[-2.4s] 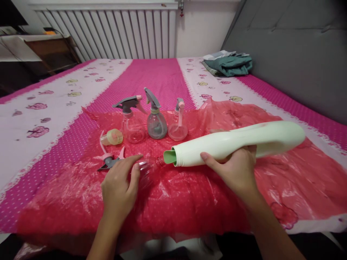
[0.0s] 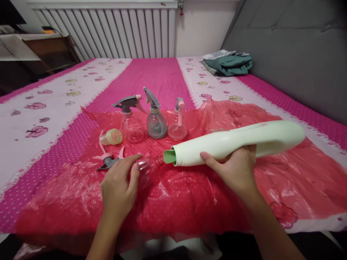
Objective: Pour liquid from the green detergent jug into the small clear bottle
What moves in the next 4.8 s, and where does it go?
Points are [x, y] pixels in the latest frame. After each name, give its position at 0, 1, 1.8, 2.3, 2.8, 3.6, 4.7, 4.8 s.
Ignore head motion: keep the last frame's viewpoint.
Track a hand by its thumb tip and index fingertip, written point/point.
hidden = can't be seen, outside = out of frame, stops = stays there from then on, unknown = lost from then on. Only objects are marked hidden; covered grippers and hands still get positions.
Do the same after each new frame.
pale green detergent jug: [235, 142] [236, 142] [236, 142] [237, 142] [240, 143] [247, 143] stops
right hand: [200, 151]/[213, 140] [199, 151]/[214, 140] [200, 151]/[213, 139] [201, 153]/[214, 138] [201, 154]/[216, 133] stops

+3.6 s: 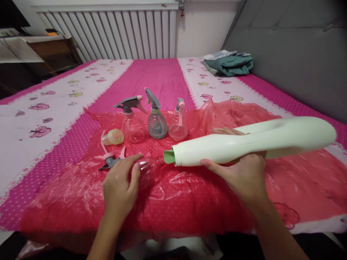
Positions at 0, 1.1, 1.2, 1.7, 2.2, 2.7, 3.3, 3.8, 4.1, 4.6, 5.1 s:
pale green detergent jug: [247, 142] [249, 142] [249, 142] [250, 141] [252, 141] [247, 141] [237, 142] [237, 142] [240, 142] [247, 141] [244, 141]
small clear open bottle: [145, 170] [145, 170] [145, 170] [145, 170] [145, 170] [145, 170] [145, 169] [145, 169] [145, 171] [144, 172] [135, 168]
left hand: [136, 163]/[141, 158] [137, 163]/[143, 157] [137, 163]/[143, 157] [137, 163]/[142, 157] [137, 163]/[142, 157] [137, 163]/[142, 157] [137, 163]/[142, 157] [138, 163]/[142, 157] [137, 164]/[142, 158] [135, 164]/[141, 158] [124, 160]/[135, 156]

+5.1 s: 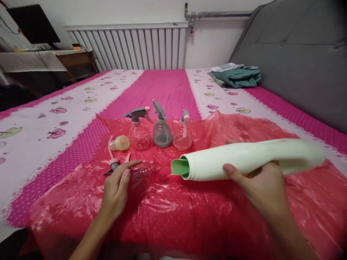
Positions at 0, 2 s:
right hand: [222, 160]/[230, 150] [240, 146]/[256, 145]

